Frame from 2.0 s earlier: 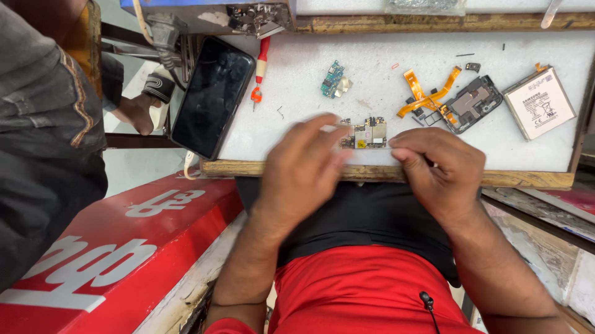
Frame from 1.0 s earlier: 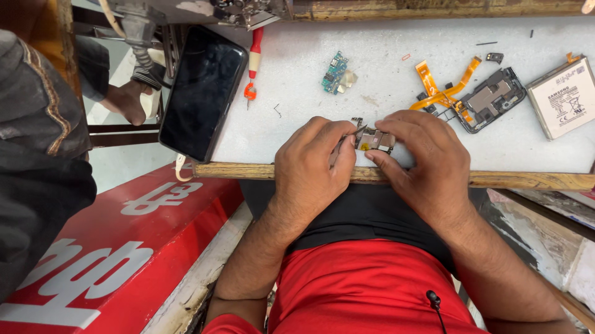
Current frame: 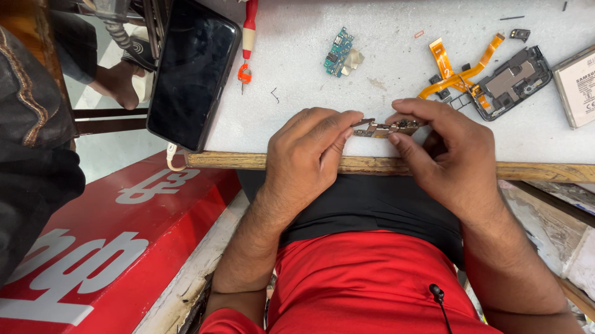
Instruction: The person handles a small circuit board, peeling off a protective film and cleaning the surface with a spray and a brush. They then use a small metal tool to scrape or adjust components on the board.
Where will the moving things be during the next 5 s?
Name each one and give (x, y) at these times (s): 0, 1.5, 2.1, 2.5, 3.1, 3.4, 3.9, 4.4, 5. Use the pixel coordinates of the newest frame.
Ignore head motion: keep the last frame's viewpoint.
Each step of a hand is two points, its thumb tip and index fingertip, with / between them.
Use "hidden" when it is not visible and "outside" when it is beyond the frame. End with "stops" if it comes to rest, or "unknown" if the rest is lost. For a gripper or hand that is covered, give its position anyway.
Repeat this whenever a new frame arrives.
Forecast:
small phone motherboard with metal shields: (388, 128) (413, 126) (422, 130) (418, 129) (412, 129) (413, 129) (411, 131) (410, 128) (414, 111)
small thin metal blade tool: (363, 122) (386, 133) hidden hidden hidden hidden hidden hidden (390, 119)
left hand: (350, 132)/(357, 115) (379, 138)/(384, 122) (391, 152)/(396, 134) (382, 149)/(388, 129) (383, 138)/(383, 127) (383, 138)/(387, 133) (384, 141)/(391, 139) (385, 137)/(389, 138) (381, 124)/(381, 113)
right hand: (394, 139)/(400, 106) (431, 125)/(418, 99) (439, 126)/(424, 111) (431, 129)/(421, 109) (407, 135)/(416, 111) (407, 134)/(413, 117) (405, 136)/(410, 118) (405, 133)/(411, 119) (423, 110)/(419, 94)

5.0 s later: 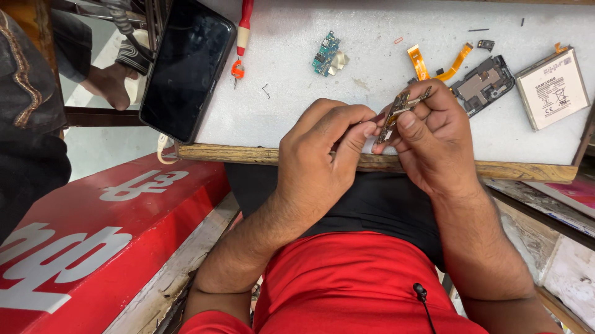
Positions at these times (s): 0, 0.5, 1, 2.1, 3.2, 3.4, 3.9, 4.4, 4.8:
small phone motherboard with metal shields: (399, 112) (400, 117) (400, 120) (399, 133) (408, 120) (409, 129) (414, 132) (414, 121) (413, 119)
small thin metal blade tool: (377, 118) hidden hidden hidden (378, 139) (384, 139) hidden hidden hidden
left hand: (368, 123)/(368, 112) (374, 128)/(376, 112) (371, 130)/(373, 112) (373, 142)/(373, 140) (369, 143)/(371, 132) (375, 140)/(376, 129) (382, 150)/(385, 133) (384, 139)/(385, 121) (383, 139)/(383, 120)
right hand: (407, 113)/(403, 99) (402, 124)/(407, 110) (399, 130)/(410, 117) (395, 139)/(398, 126) (413, 126)/(415, 110) (413, 132)/(417, 122) (417, 137)/(421, 128) (420, 126)/(421, 117) (414, 125)/(419, 117)

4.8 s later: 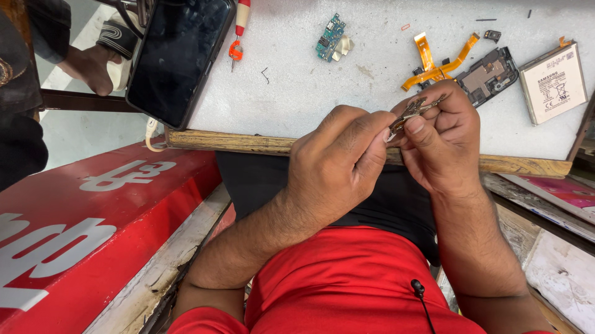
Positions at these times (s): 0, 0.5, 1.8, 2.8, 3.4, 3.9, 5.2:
small phone motherboard with metal shields: (414, 113) (409, 116) (407, 109) (401, 118) (402, 116) (411, 105) (407, 113)
left hand: (385, 132)/(387, 112) (382, 128)/(388, 121) (382, 128)/(385, 112) (373, 131)/(376, 126) (378, 127)/(380, 129) (378, 127)/(378, 116) (380, 129)/(387, 125)
right hand: (415, 119)/(419, 111) (411, 121)/(420, 111) (414, 112)/(419, 102) (404, 123)/(410, 113) (404, 119)/(416, 109) (426, 103)/(433, 90) (415, 116)/(431, 104)

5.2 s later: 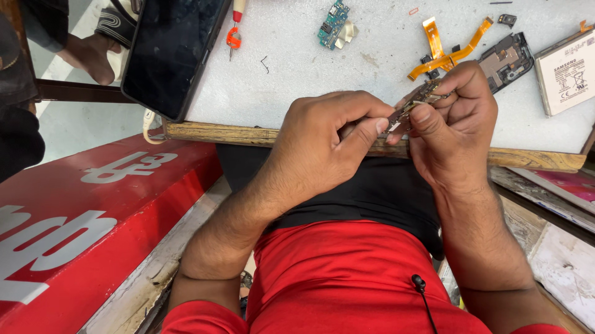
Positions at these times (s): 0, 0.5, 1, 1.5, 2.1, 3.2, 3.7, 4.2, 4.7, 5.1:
small phone motherboard with metal shields: (413, 105) (415, 104) (410, 94) (390, 107) (378, 112) (376, 107) (373, 110) (377, 112) (368, 106) (365, 105)
left hand: (385, 122)/(392, 117) (380, 122)/(385, 110) (386, 131)/(389, 117) (359, 131)/(363, 114) (313, 103)/(322, 77) (358, 129)/(360, 115) (359, 110)/(354, 115) (371, 104)/(365, 109) (356, 119)/(353, 106) (353, 117)/(350, 108)
right hand: (422, 107)/(438, 95) (429, 99)/(443, 86) (405, 106)/(443, 73) (384, 118)/(388, 113) (382, 109)/(394, 113) (380, 113)/(385, 109) (379, 109)/(385, 115) (387, 105)/(391, 115) (383, 102)/(387, 103) (383, 102)/(386, 103)

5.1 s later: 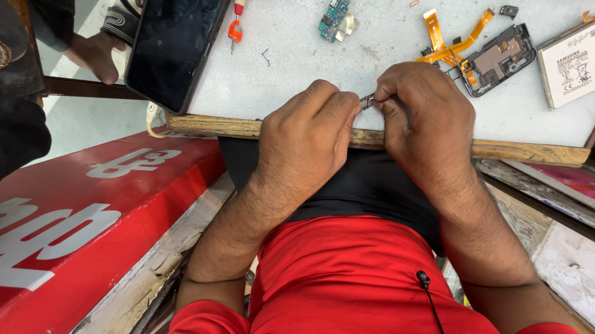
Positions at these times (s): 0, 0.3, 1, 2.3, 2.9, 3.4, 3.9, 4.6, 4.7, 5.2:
small phone motherboard with metal shields: (368, 100) (369, 101) (372, 107) (405, 87) (372, 86) (358, 82) (372, 60) (356, 72) (361, 69) (369, 73)
left hand: (356, 112)/(352, 103) (360, 113)/(355, 105) (360, 108)/(352, 112) (387, 106)/(381, 94) (364, 101)/(357, 89) (346, 92)/(342, 87) (354, 67)/(351, 60) (340, 70)/(336, 57) (337, 74)/(333, 66) (352, 82)/(354, 68)
right hand: (386, 97)/(389, 98) (386, 96)/(389, 100) (373, 113)/(392, 105) (404, 105)/(433, 80) (370, 98)/(389, 86) (359, 98)/(374, 76) (367, 72)/(380, 60) (364, 87)/(363, 80) (372, 85)/(372, 78) (377, 84)/(383, 77)

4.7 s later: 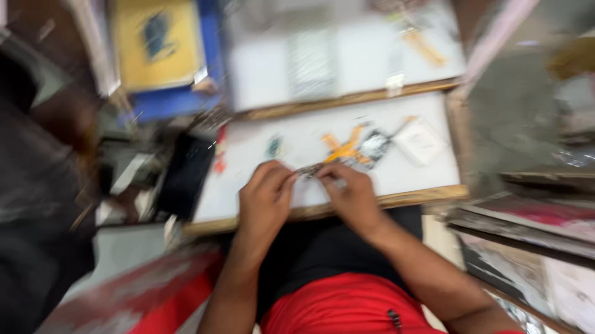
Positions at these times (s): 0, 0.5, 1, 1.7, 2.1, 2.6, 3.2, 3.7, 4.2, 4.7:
small phone motherboard with metal shields: (310, 171) (316, 172) (315, 175) (321, 174) (325, 175) (326, 173) (328, 173) (331, 170) stops
small thin metal blade tool: hidden (305, 173) (303, 177) (306, 179) (310, 180) (311, 179) (312, 178) (311, 178) (316, 176) (320, 178)
left hand: (293, 178)/(289, 173) (301, 180)/(299, 172) (299, 181)/(296, 180) (304, 182)/(300, 179) (306, 184)/(302, 179) (304, 184)/(305, 181) (310, 182)/(302, 178) (309, 185)/(305, 182) (310, 183)/(308, 176) (317, 179)/(314, 180)
right hand: (323, 179)/(321, 174) (323, 178)/(326, 172) (327, 180)/(327, 175) (330, 177)/(330, 173) (331, 177)/(333, 175) (331, 177)/(333, 175) (335, 176)/(335, 178) (339, 174)/(337, 176) stops

